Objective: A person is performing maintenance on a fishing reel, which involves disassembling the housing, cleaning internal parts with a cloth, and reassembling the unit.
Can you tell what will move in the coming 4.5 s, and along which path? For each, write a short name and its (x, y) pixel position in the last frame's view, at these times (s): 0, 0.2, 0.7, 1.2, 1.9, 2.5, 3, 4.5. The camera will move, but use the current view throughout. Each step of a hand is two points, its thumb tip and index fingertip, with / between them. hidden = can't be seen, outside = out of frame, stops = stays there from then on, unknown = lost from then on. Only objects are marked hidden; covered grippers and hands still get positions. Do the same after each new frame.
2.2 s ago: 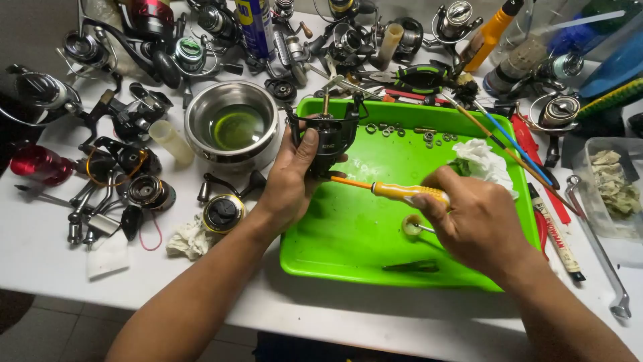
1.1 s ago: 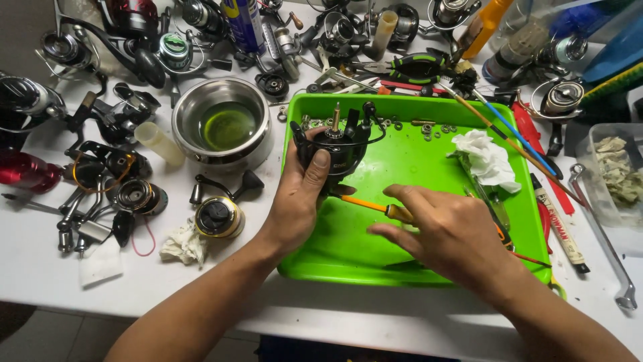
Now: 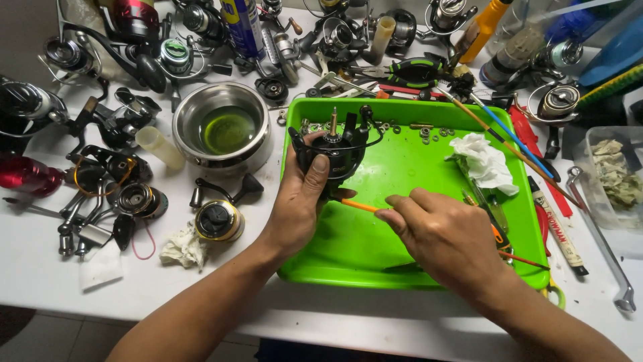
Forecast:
orange and yellow screwdriver: (394, 215) (393, 213) (393, 211) (393, 209) (393, 212) (404, 196) (403, 195) (407, 202)
left hand: (323, 161)/(325, 136) (321, 161)/(323, 136) (319, 159)/(323, 136) (314, 158)/(319, 134) (317, 159)/(320, 135) (317, 157)/(324, 145) (321, 160)/(331, 147) (330, 163)/(337, 144)
right hand: (379, 216)/(395, 212) (387, 219)/(406, 218) (382, 217)/(401, 211) (380, 217)/(404, 213) (385, 211)/(400, 212) (397, 204)/(402, 188) (397, 201)/(398, 188) (400, 213)/(418, 205)

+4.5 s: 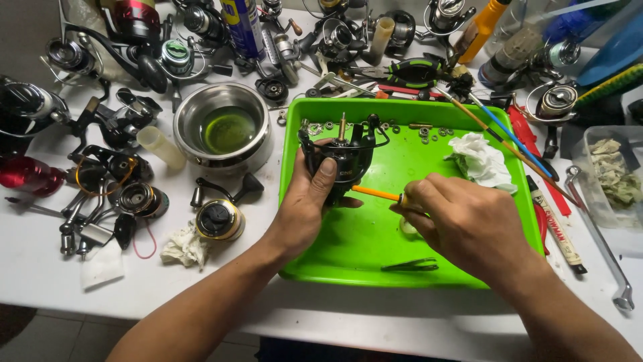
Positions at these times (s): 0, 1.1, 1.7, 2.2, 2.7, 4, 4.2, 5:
right hand: (399, 211)/(416, 203) (388, 214)/(399, 180) (398, 203)/(415, 192) (395, 216)/(407, 202) (407, 201)/(414, 209) (395, 208)/(401, 180) (401, 203)/(408, 189) (398, 212)/(417, 206)

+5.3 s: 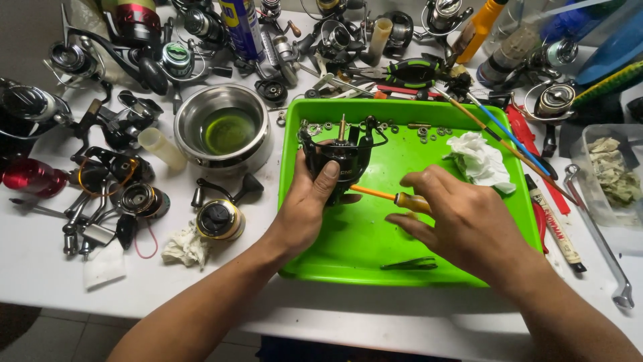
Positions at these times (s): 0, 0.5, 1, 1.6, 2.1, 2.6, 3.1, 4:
black spinning reel body: (340, 161) (338, 160) (338, 160) (341, 163) (337, 158) (325, 161) stops
left hand: (333, 165)/(337, 147) (331, 165)/(335, 145) (332, 165)/(333, 143) (336, 168)/(334, 142) (328, 164)/(328, 141) (319, 159)/(342, 150) (325, 162)/(344, 153) (329, 168)/(339, 153)
right hand: (390, 221)/(405, 188) (397, 207)/(401, 194) (388, 209)/(390, 196) (386, 220)/(389, 208) (393, 219)/(394, 202) (411, 204)/(405, 193) (409, 211)/(404, 199) (410, 209)/(405, 192)

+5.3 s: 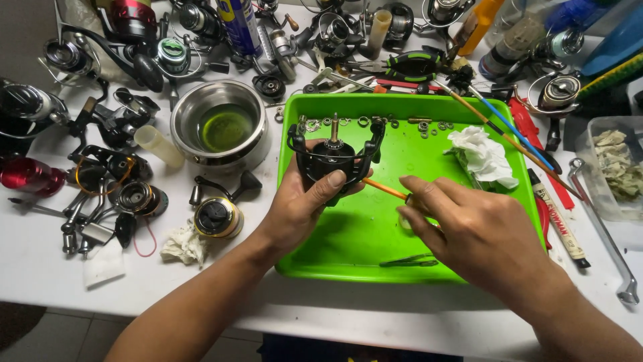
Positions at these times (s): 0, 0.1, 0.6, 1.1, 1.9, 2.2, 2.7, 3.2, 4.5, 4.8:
orange and yellow screwdriver: (413, 201) (414, 201) (416, 193) (417, 192) (418, 184) (417, 187) (415, 187) (417, 193) (417, 184) (412, 190)
left hand: (339, 178)/(335, 149) (340, 178)/(333, 148) (344, 183)/(333, 149) (348, 190)/(335, 150) (346, 193)/(333, 148) (341, 185)/(331, 147) (333, 176)/(337, 152) (344, 186)/(333, 151) (337, 179)/(329, 149) (335, 175)/(333, 150)
right hand: (403, 214)/(404, 186) (402, 219)/(430, 202) (402, 204)/(430, 200) (408, 194)/(412, 189) (409, 197)/(416, 184) (416, 197)/(423, 191) (409, 201)/(423, 191) (404, 198)/(413, 180) (409, 207)/(426, 179) (395, 206)/(414, 169)

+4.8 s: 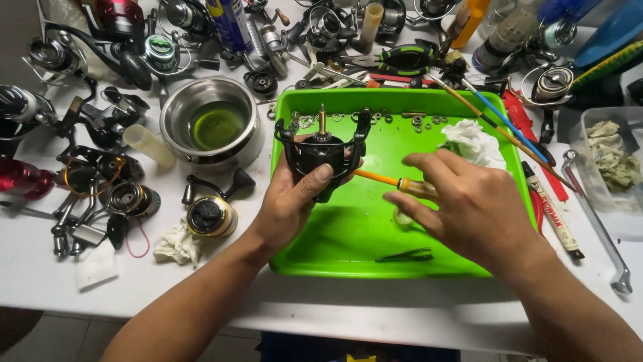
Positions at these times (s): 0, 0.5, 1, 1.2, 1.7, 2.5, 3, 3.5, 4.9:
left hand: (328, 172)/(325, 145) (327, 170)/(335, 144) (322, 168)/(331, 148) (316, 161)/(334, 146) (319, 165)/(338, 151) (330, 178)/(330, 147) stops
right hand: (389, 202)/(408, 164) (402, 191)/(409, 188) (397, 192)/(413, 186) (397, 193)/(412, 186) (397, 192)/(413, 186) (396, 200)/(405, 189) (386, 212)/(399, 175) (403, 203)/(414, 185) (402, 185)/(420, 198)

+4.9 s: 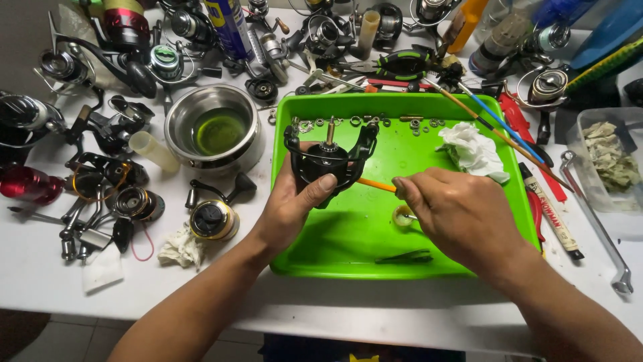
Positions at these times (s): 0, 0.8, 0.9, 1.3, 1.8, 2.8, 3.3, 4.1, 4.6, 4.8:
left hand: (328, 179)/(325, 152) (329, 177)/(325, 151) (329, 179)/(324, 152) (329, 179)/(326, 154) (327, 174)/(328, 147) (325, 175)/(343, 158) (304, 156)/(344, 157) (316, 163)/(344, 155) (320, 169)/(337, 155) (322, 169)/(337, 155)
right hand: (399, 187)/(417, 200) (392, 196)/(406, 195) (391, 198)/(396, 182) (395, 198)/(407, 199) (383, 196)/(394, 185) (387, 202)/(392, 186) (391, 207)/(395, 196) (385, 205)/(393, 193) (381, 219)/(391, 180) (390, 206)/(413, 207)

